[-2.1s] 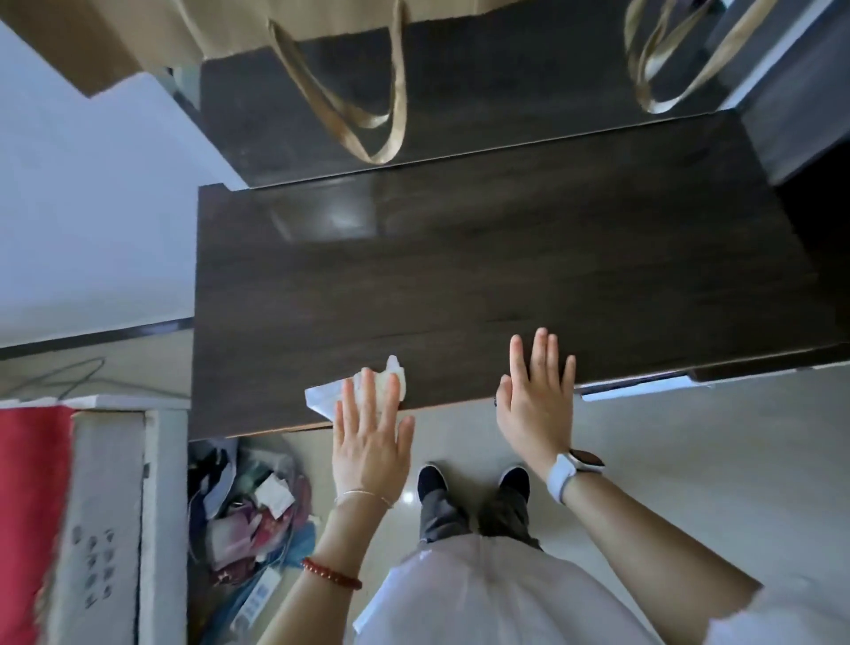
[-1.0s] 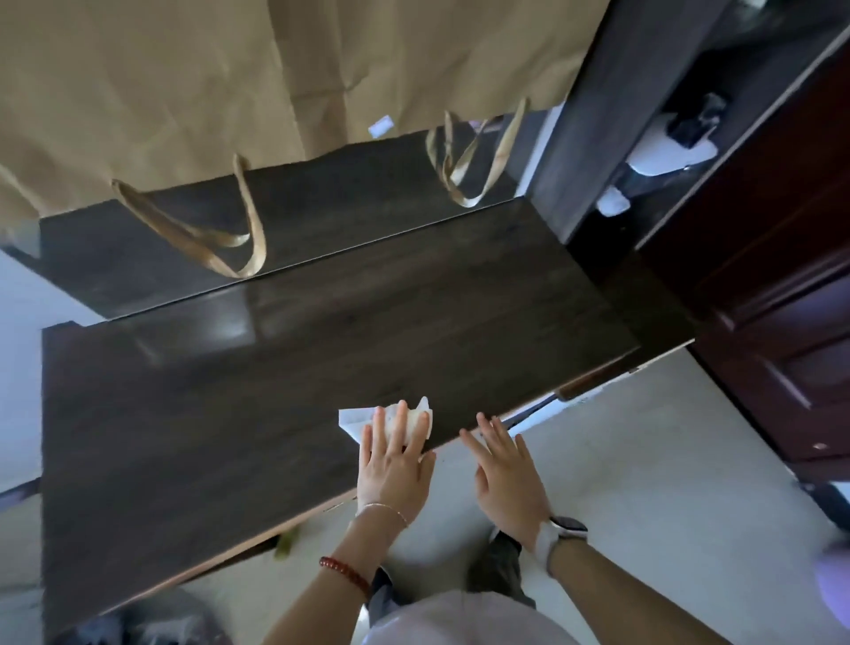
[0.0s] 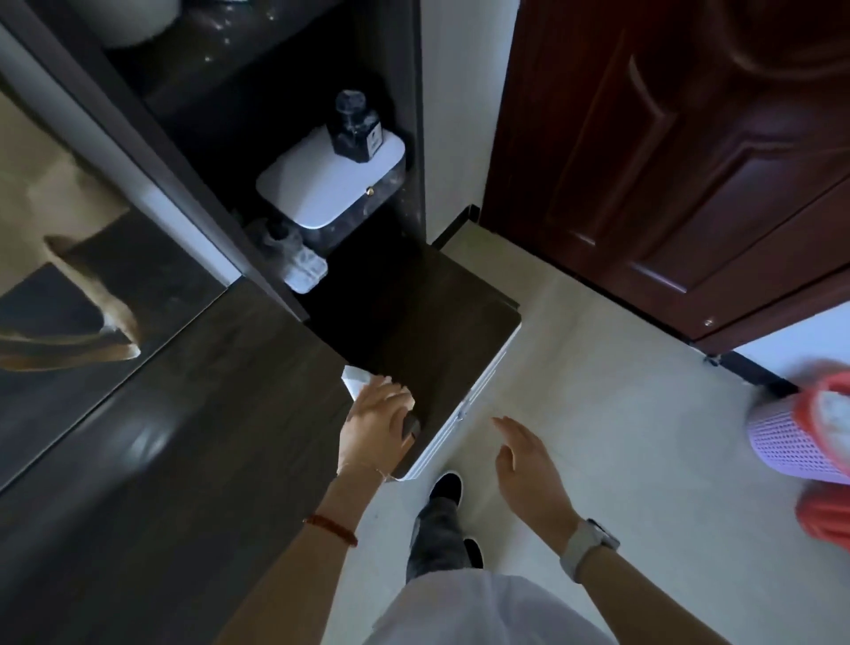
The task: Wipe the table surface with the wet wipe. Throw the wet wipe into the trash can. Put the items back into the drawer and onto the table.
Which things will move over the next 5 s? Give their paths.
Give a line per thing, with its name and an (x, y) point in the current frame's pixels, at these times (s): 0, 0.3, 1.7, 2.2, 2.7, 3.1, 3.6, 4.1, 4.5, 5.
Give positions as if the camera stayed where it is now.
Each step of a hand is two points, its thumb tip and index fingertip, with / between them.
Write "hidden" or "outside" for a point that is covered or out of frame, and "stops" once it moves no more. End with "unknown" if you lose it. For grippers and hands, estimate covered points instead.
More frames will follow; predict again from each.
white wet wipe: (363, 383) (429, 350) outside hidden hidden hidden hidden hidden hidden hidden
small clear bottle with black cap: (280, 239) (280, 239) (280, 239) (280, 239) (280, 239) (280, 239) (280, 239) (280, 239) (260, 224) (285, 313)
left hand: (402, 405)/(411, 396) (407, 330)/(424, 327) outside outside outside outside (477, 556)/(415, 530) (356, 279)/(318, 258) (317, 227)/(279, 200) (292, 250)/(247, 214)
right hand: (502, 445)/(491, 414) (506, 378)/(498, 351) outside outside outside outside (646, 378)/(600, 349) (453, 197)/(425, 176) (358, 144)/(369, 96) (356, 157)/(374, 130)

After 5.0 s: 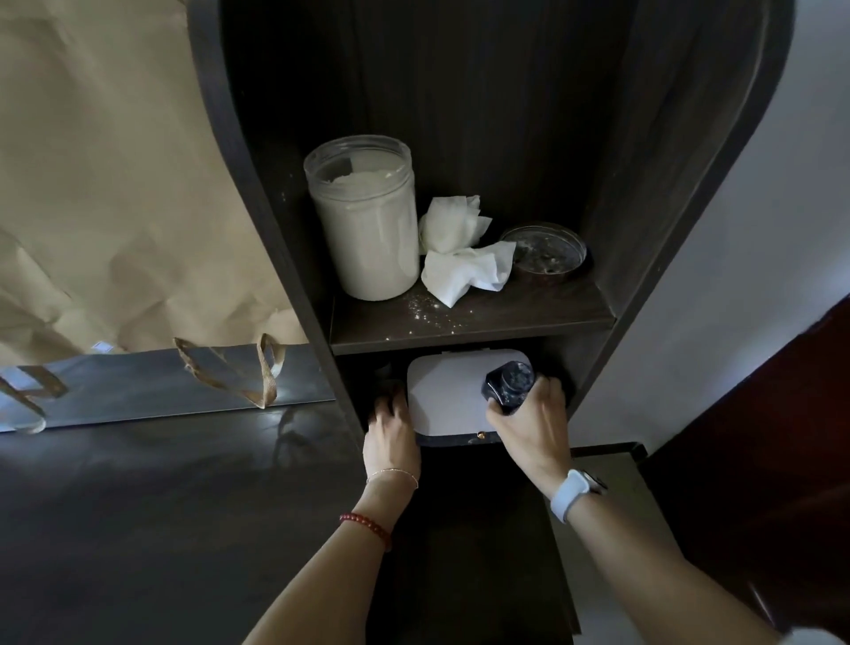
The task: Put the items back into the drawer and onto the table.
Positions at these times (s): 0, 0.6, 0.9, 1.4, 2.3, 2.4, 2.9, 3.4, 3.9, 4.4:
black ink bottle: (509, 386) (381, 542) (288, 509) (333, 427) stops
small clear bottle with black cap: (350, 470) (303, 561) (235, 508) (262, 430) (262, 421) stops
clear plastic compartment case: (385, 438) (385, 438) (385, 438) (385, 438) (385, 438) (385, 438) (386, 432) (392, 548) (478, 571) (460, 554)
left hand: (395, 426)/(390, 378) (302, 578)/(296, 539) (228, 516)/(230, 489) (256, 434)/(259, 410) (314, 494)/(314, 477) (354, 479)/(355, 477) (387, 457)/(387, 473) (361, 529)/(353, 551) (447, 570)/(441, 552) (445, 575)/(429, 550)
right hand: (493, 403)/(527, 391) (365, 572)/(379, 525) (266, 526)/(300, 489) (308, 437)/(350, 422) (405, 514)/(422, 487) (431, 493)/(444, 471) (454, 472)/(456, 420) (449, 508)/(446, 475) (517, 589)/(516, 580) (512, 621)/(514, 577)

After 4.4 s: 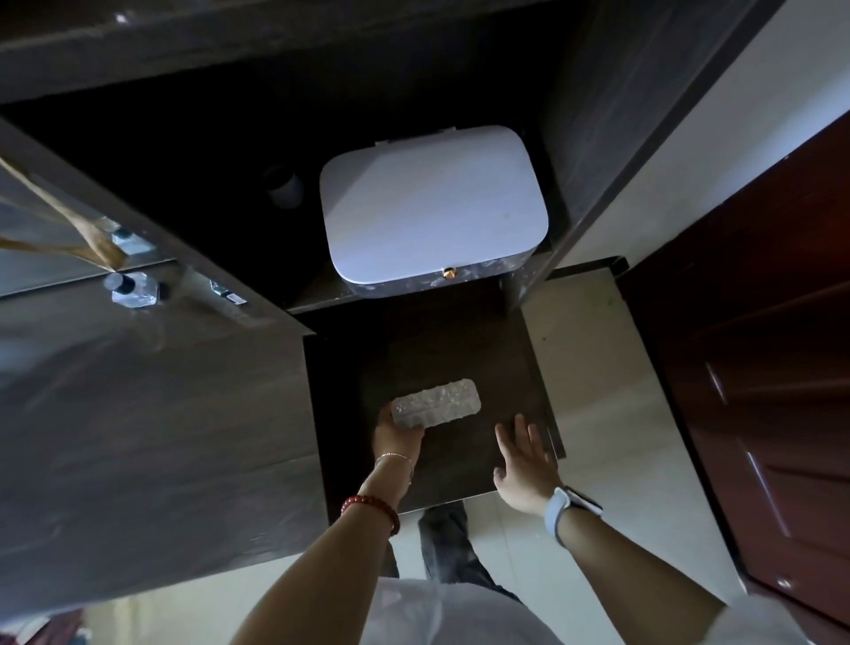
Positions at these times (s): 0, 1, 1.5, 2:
white-lidded box with gold clasp: (433, 207) (430, 200) (435, 284) (185, 459)
left hand: (421, 428)/(401, 404) (364, 230)/(305, 203) (360, 308)/(308, 264) (110, 493)/(91, 449)
right hand: (496, 459)/(497, 416) (506, 211)/(546, 149) (498, 301)/(549, 247) (253, 455)/(295, 399)

